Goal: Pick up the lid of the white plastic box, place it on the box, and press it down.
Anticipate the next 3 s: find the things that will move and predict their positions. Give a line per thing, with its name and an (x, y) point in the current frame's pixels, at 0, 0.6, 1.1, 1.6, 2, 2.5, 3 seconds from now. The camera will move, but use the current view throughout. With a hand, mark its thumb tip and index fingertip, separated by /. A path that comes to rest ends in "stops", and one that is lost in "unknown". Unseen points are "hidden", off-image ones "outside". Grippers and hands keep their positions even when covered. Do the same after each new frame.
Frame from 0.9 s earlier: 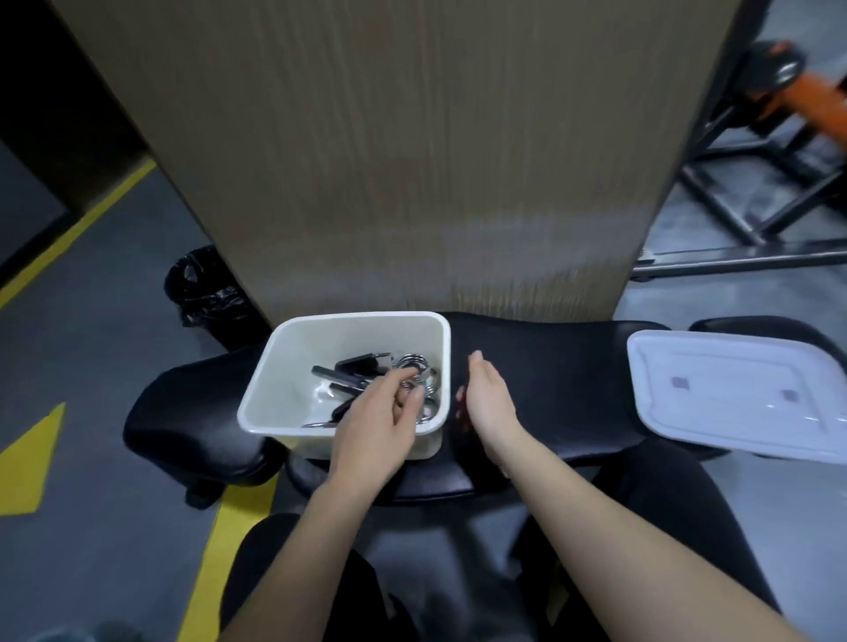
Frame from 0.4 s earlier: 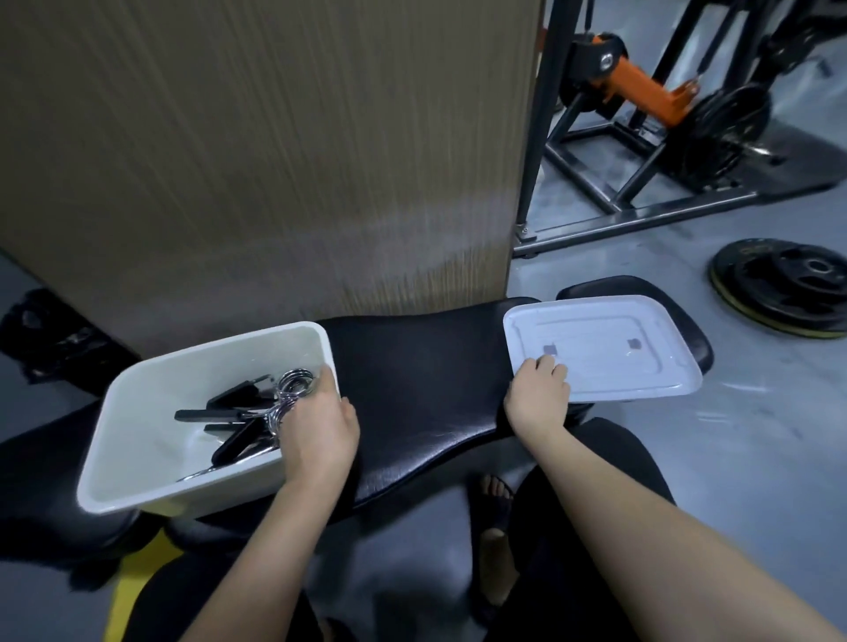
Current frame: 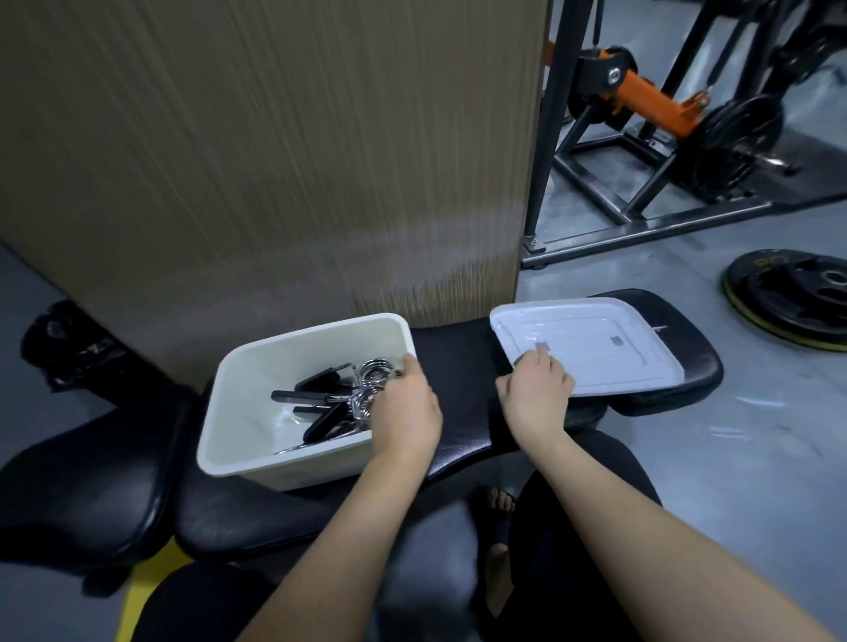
white plastic box: (307, 400) (312, 428) (312, 428) (312, 428) (324, 428) (340, 414) (346, 412)
white plastic lid: (586, 347) (415, 192) (243, 336) (294, 400) (302, 389) (308, 379) (308, 378)
left hand: (422, 384)/(403, 356) (335, 329)/(325, 326) (184, 356)/(187, 364) (232, 413)/(219, 428) (232, 387)/(221, 409) (244, 380)/(233, 409) (244, 373)/(228, 375)
right hand: (515, 400)/(524, 391) (483, 236)/(502, 241) (387, 320)/(394, 290) (413, 355)/(433, 375) (418, 349)/(437, 362) (416, 326)/(431, 345) (411, 333)/(435, 307)

